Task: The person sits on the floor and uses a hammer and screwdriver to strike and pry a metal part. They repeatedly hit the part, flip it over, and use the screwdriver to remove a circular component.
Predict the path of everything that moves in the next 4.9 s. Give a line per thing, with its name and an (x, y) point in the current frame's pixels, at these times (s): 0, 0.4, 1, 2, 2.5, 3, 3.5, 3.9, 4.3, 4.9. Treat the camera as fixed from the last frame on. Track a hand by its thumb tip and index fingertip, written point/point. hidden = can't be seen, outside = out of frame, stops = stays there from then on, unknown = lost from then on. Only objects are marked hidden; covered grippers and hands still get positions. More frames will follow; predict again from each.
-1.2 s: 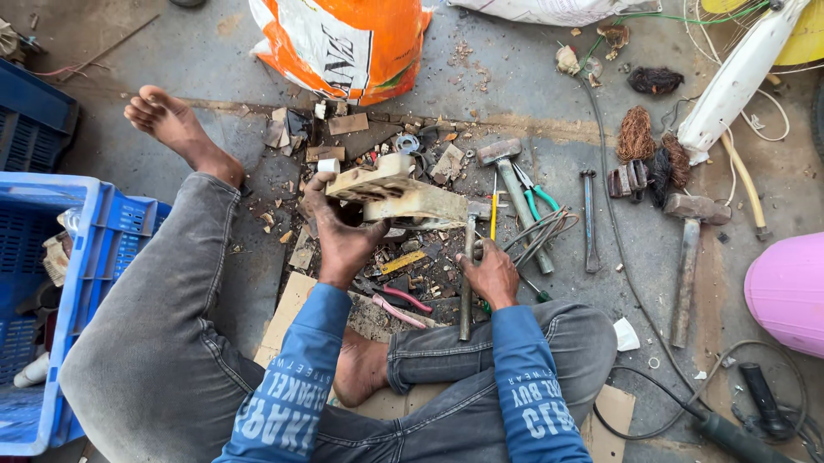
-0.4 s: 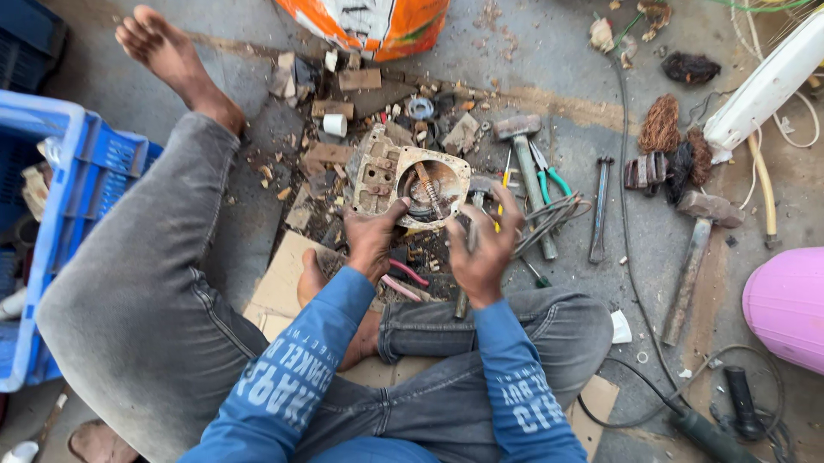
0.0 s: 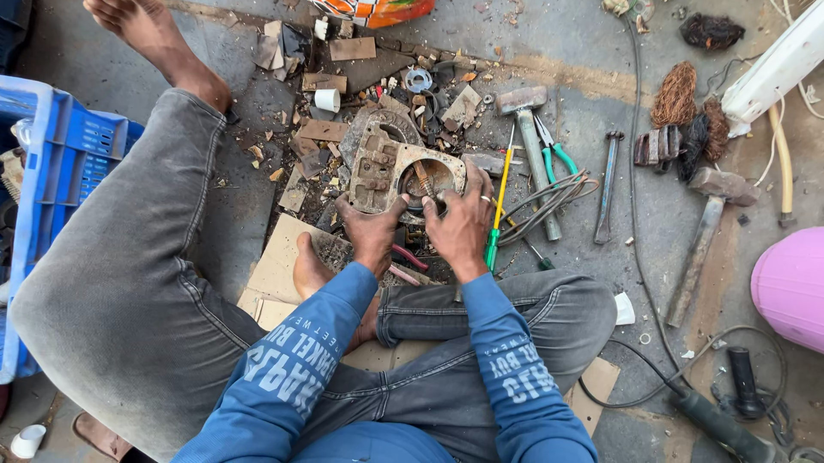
beige metal housing with round opening: (406, 174) (410, 177) (399, 179) (387, 160) stops
small copper-colored rod: (420, 171) (431, 172) hidden (448, 81) (448, 81) (442, 60) (435, 36) hidden hidden hidden
left hand: (407, 197)/(346, 191) (408, 192)/(347, 189) (396, 190)/(338, 194) (386, 184)/(349, 156) (405, 193)/(392, 183) (402, 188)/(391, 189) stops
right hand: (426, 204)/(443, 192) (431, 198)/(443, 195) (410, 222)/(423, 215) (418, 223)/(420, 209) (458, 94)/(457, 77) (454, 62)/(453, 51) (427, 38)/(437, 6) (392, 50)/(402, 44) (394, 51)/(407, 53) (454, 84)/(456, 83)

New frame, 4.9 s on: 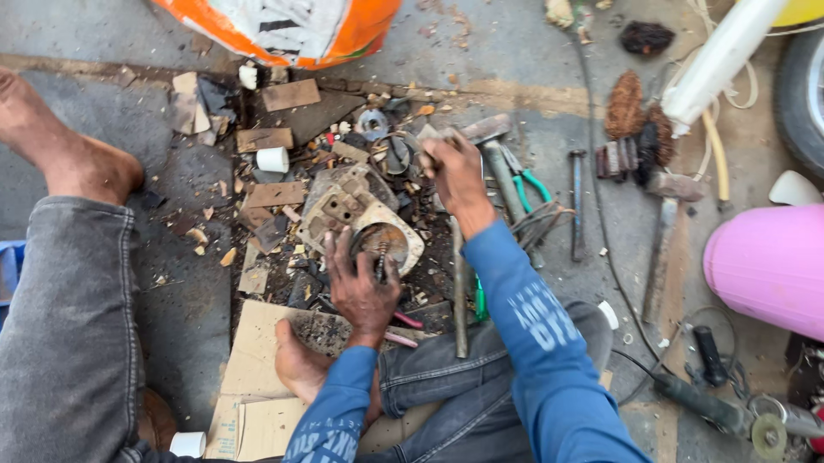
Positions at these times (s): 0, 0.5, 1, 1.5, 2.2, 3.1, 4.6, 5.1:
pink-handled pliers: (402, 328) (402, 328) (402, 328) (402, 328) (402, 328) (402, 328) (402, 328) (379, 338)
left hand: (385, 252)/(371, 260) (398, 254)/(369, 229) (404, 243)/(374, 227) (404, 244)/(374, 228) (402, 245)/(370, 229) (349, 267)/(340, 246) (381, 277)/(369, 268) (342, 255)/(317, 248)
right hand: (426, 140)/(428, 137) (560, 116)/(558, 129) unknown

